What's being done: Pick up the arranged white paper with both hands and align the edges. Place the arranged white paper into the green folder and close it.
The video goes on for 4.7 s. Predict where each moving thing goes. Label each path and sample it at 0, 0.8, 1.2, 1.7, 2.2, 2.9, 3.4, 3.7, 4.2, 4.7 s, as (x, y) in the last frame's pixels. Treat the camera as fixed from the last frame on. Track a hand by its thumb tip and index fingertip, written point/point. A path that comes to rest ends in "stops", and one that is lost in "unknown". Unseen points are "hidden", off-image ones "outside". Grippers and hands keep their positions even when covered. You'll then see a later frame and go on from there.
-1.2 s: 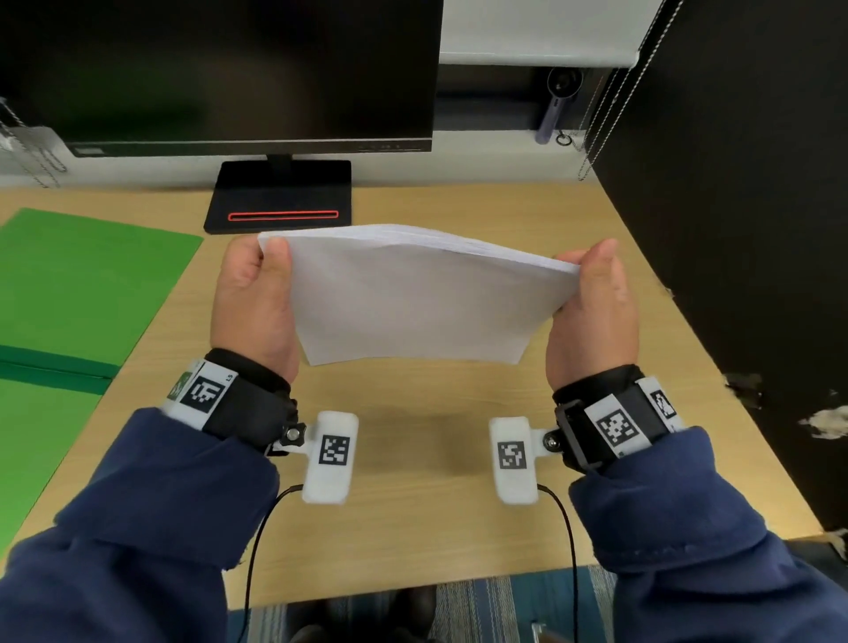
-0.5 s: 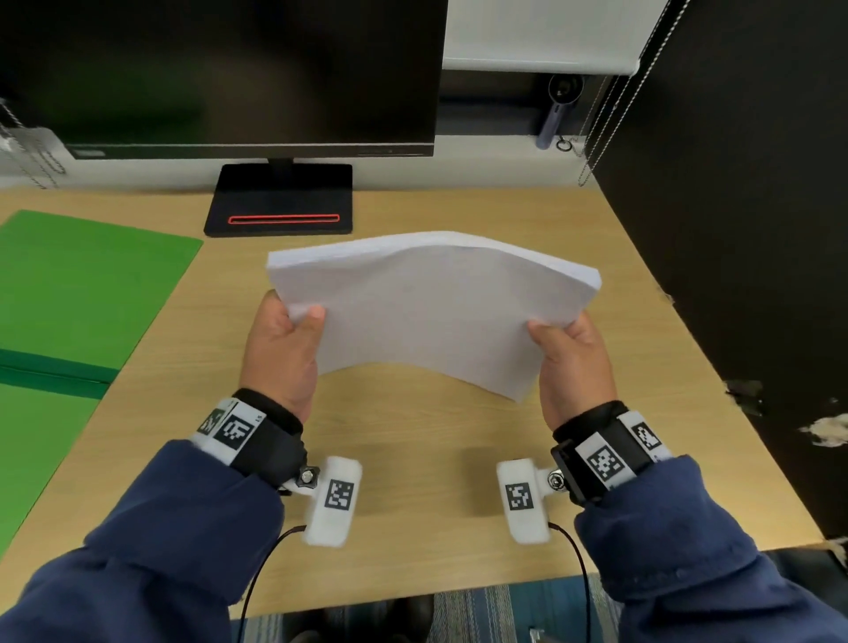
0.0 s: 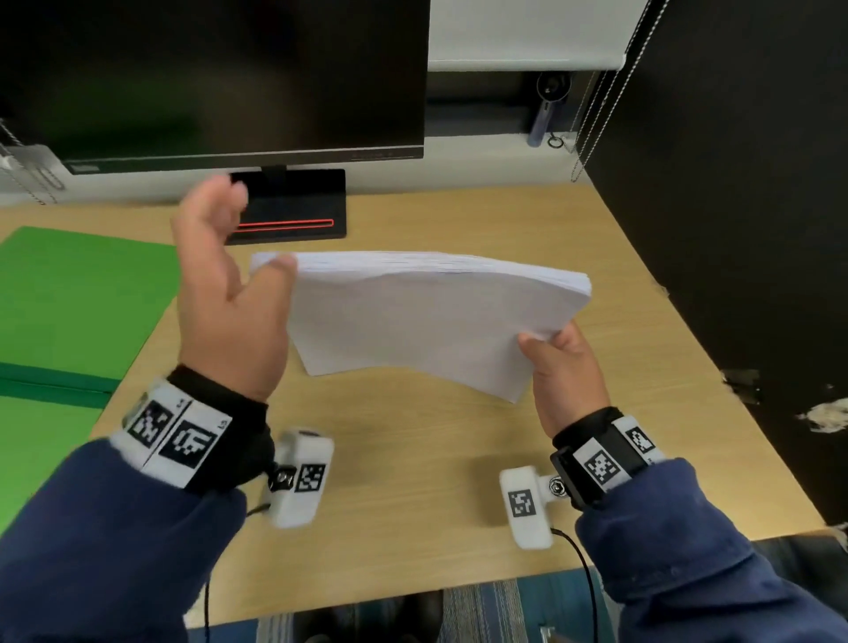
stack of white paper: (424, 318) (455, 242) (447, 231) (433, 272) (437, 274) (437, 275) (435, 261) (443, 282) (364, 321) (110, 302)
green folder: (56, 371) (56, 371) (56, 371) (56, 371) (56, 371) (56, 371) (56, 371) (56, 371) (56, 371) outside
left hand: (282, 260)/(237, 189) (373, 175)/(388, 175) (333, 217)/(336, 189) (341, 266)/(341, 244) (329, 200)/(348, 151) (301, 174)/(333, 192) (325, 233)/(331, 204) (360, 310)/(366, 290) (261, 331)/(276, 328) outside
right hand: (521, 341)/(519, 309) (576, 283)/(586, 310) (575, 222)/(596, 191) (532, 265)/(527, 253) (551, 231)/(540, 170) (598, 185)/(567, 227) (545, 246)/(535, 216) (511, 311)/(502, 285) (444, 356)/(428, 338) (184, 315)/(159, 294)

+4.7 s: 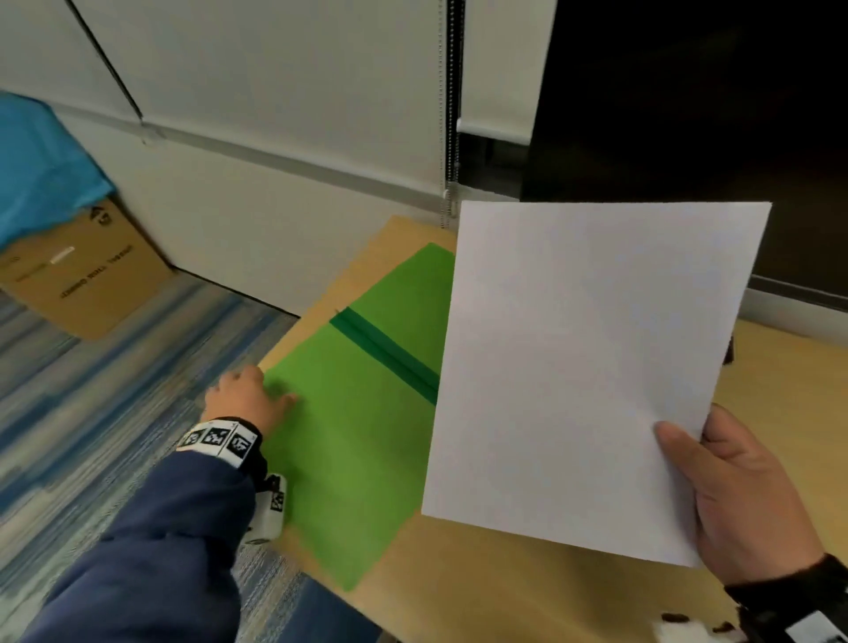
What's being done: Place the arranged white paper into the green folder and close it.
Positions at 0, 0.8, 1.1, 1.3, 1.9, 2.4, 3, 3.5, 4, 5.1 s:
stack of white paper: (583, 378) (463, 361) (462, 364) (464, 367) (515, 373) (545, 479) (555, 509) (615, 500) hidden hidden
green folder: (378, 378) (350, 383) (340, 397) (344, 396) (350, 410) (408, 494) (421, 496) (507, 496) (548, 506) (799, 582)
left hand: (299, 398)/(257, 384) (288, 400)/(254, 371) (184, 367)/(210, 394) (197, 406)/(240, 439) (194, 371)/(216, 352) (309, 338)/(341, 338) (286, 264)/(302, 286) (472, 437)/(503, 429) (467, 462)/(463, 438) (530, 538)/(525, 465)
right hand: (662, 429)/(644, 397) (537, 399)/(524, 370) (538, 405)/(525, 378) (537, 406)/(528, 377) (584, 412)/(573, 389) (626, 486)/(606, 468) (633, 526)/(618, 515) (636, 520)/(628, 511) (668, 551)/(653, 546) outside

